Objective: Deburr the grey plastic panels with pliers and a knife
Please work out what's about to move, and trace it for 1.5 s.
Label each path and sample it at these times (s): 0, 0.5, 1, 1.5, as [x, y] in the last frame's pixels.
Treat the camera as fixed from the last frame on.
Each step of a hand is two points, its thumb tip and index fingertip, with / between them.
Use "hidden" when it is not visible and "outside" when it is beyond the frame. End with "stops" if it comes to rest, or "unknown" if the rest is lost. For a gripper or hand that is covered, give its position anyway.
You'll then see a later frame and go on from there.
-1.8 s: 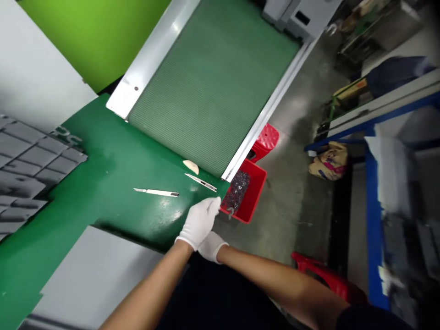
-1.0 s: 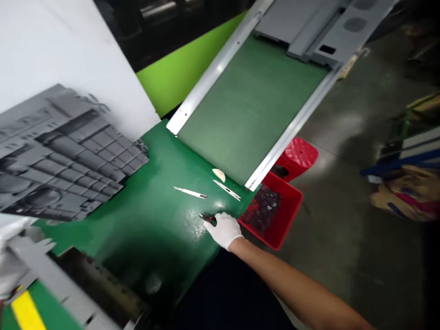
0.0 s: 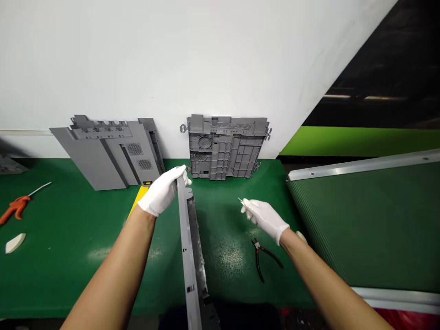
grey plastic panel: [192, 257] [167, 261] [159, 268] [161, 268]
slim silver knife: [246, 205] [184, 184] stops
left hand: [187, 167]/[186, 178] [173, 165]/[175, 172] [168, 167]/[172, 174] [169, 166]/[172, 174]
right hand: [245, 201]/[244, 213] [177, 184]/[199, 191] [171, 187]/[198, 188] [171, 189]/[199, 191]

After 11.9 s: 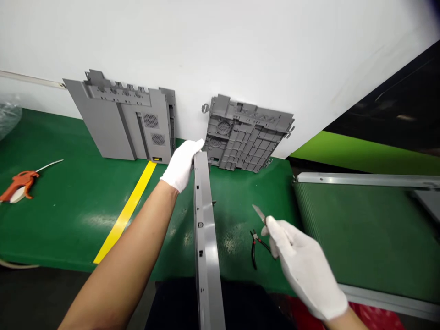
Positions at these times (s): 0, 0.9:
grey plastic panel: [207, 243] [202, 229]
slim silver knife: [264, 220] [202, 158]
left hand: [204, 143]/[199, 152] [196, 137]/[197, 147]
right hand: [272, 226]/[270, 247] [203, 157]/[224, 165]

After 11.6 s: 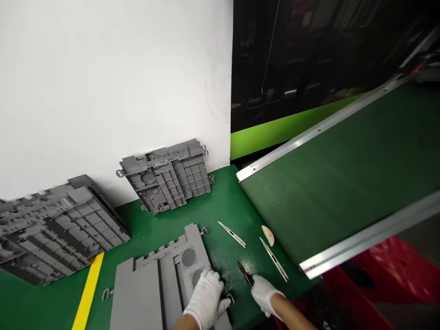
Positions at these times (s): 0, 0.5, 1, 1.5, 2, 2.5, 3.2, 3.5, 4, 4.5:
grey plastic panel: [165, 289] [165, 296] [165, 289] [173, 287] [174, 288] [171, 286] [168, 287] stops
black and red cutting pliers: [247, 275] [245, 303] outside [240, 319] [239, 319] [240, 320] [239, 320] [240, 319] [242, 324] [240, 325]
left hand: [229, 301]/[223, 289] [237, 311]/[226, 302] [241, 291]/[229, 294] [243, 291]/[231, 295] [243, 292]/[230, 295] [242, 296]/[231, 298] [236, 298]/[233, 298] [235, 297]/[232, 298] unknown

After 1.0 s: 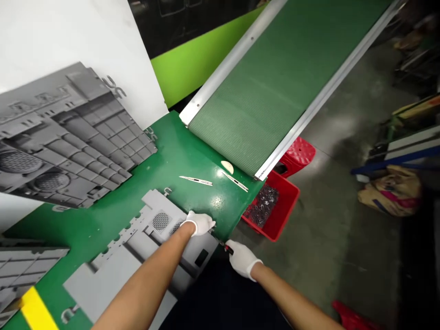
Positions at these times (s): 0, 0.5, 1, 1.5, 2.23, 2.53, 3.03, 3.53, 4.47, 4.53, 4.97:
grey plastic panel: [141, 270] [148, 263] [150, 263] [146, 264] [143, 266] stops
black and red cutting pliers: [227, 248] [221, 238] [220, 238] [221, 239] [221, 239] [221, 238] [223, 240] [222, 242] [220, 238] stops
right hand: [232, 254]/[224, 250] [224, 245]/[225, 242] [227, 247]/[227, 245] [228, 246]/[230, 245] [229, 247]/[228, 245] [229, 246]/[229, 244] [228, 249]/[229, 246] [226, 249]/[227, 247] [226, 247]/[226, 244] stops

